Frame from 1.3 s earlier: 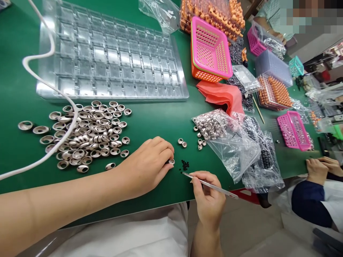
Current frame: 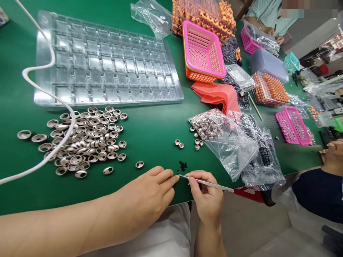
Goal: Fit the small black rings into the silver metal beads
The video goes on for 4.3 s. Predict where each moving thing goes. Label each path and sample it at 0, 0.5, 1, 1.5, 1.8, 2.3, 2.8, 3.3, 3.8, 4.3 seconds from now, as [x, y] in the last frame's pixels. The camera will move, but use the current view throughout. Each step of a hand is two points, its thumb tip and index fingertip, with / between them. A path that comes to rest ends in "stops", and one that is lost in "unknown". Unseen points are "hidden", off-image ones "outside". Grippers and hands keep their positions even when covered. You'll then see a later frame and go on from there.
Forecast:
metal tweezers: [206, 183] [205, 182] [206, 182] [209, 185] [208, 189] stops
left hand: [167, 200]/[167, 199] [168, 201]/[165, 198] [168, 201]/[166, 196] [167, 187]/[165, 190] [169, 173]/[168, 175] [169, 173]/[168, 174] [169, 173]/[168, 174] [169, 173]/[168, 175] [168, 173]/[168, 174] [169, 170]/[171, 172]

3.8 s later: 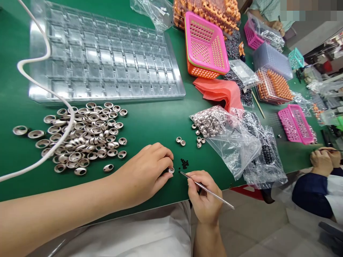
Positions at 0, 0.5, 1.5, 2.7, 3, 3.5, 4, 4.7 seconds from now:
metal tweezers: [207, 190] [208, 188] [199, 187] [199, 192] [200, 192] [208, 177] [203, 178] [211, 184]
right hand: [190, 181]/[191, 180] [189, 180]/[190, 179] [183, 177]/[182, 176] [183, 179]/[181, 179] [184, 180]/[183, 179] [204, 178]/[228, 157] [191, 192]/[208, 159] [219, 177]/[196, 181]

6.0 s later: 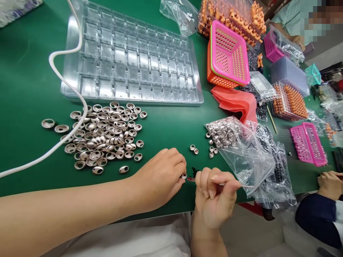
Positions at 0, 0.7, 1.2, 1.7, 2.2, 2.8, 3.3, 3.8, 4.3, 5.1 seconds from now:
metal tweezers: [220, 183] [213, 180] [210, 179] [210, 180] [210, 183] [209, 183] [212, 183] [213, 182] [210, 187] [216, 182]
right hand: [237, 182]/[214, 181] [237, 179]/[213, 193] [233, 177]/[210, 191] [232, 177]/[210, 192] [225, 178]/[206, 195] [220, 174]/[205, 192] [227, 178]/[208, 193] [226, 178]/[208, 193] [213, 181]/[200, 196] [230, 177]/[212, 192]

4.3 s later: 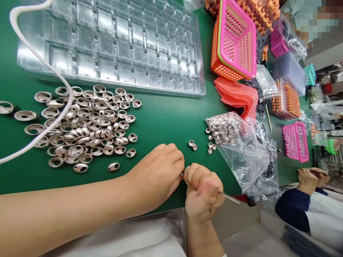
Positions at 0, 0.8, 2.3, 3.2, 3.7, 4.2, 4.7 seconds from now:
metal tweezers: [211, 188] [216, 182] [212, 184] [227, 187] [223, 185] stops
left hand: [181, 171]/[178, 176] [180, 173]/[179, 175] [179, 172]/[179, 175] [186, 178]/[187, 177] [185, 177]/[188, 177] [184, 176]/[186, 176] [181, 172]/[183, 173]
right hand: [215, 182]/[199, 196] [232, 178]/[211, 192] [220, 180]/[202, 193] [250, 184]/[228, 196] [244, 181]/[224, 194] stops

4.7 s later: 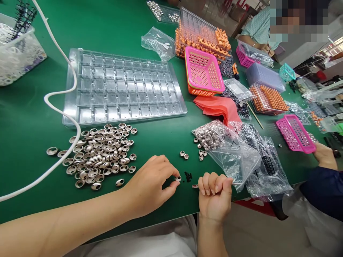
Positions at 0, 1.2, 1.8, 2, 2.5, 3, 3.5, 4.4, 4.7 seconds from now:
metal tweezers: [215, 186] [217, 190] [217, 186] [213, 186] [211, 190] [229, 196] [223, 192] [222, 187] [220, 184]
silver metal bead: [182, 153] [182, 153] [174, 173] [174, 177] [175, 178] [177, 179] stops
left hand: [175, 178]/[177, 179] [164, 157]/[172, 150] [175, 176]/[175, 174] [176, 183]/[174, 178] [172, 185]/[177, 176] [175, 181]/[177, 180] [178, 179]/[180, 179] stops
right hand: [231, 177]/[217, 193] [228, 181]/[216, 198] [223, 180]/[215, 170] [218, 178]/[222, 160] [212, 178]/[220, 161] [223, 189]/[219, 163] [207, 183]/[200, 177] [206, 182]/[204, 180] [205, 181]/[204, 179]

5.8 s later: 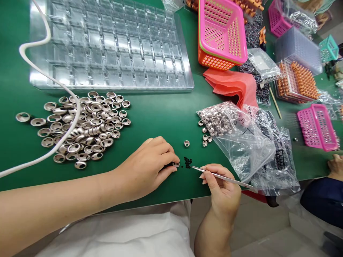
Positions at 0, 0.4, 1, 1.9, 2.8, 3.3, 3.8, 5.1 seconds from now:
metal tweezers: [222, 177] [222, 179] [221, 180] [209, 187] [207, 187] stops
right hand: [206, 172]/[206, 169] [204, 174]/[205, 172] [204, 174]/[205, 173] [191, 177]/[191, 175] [188, 176]/[186, 173] stops

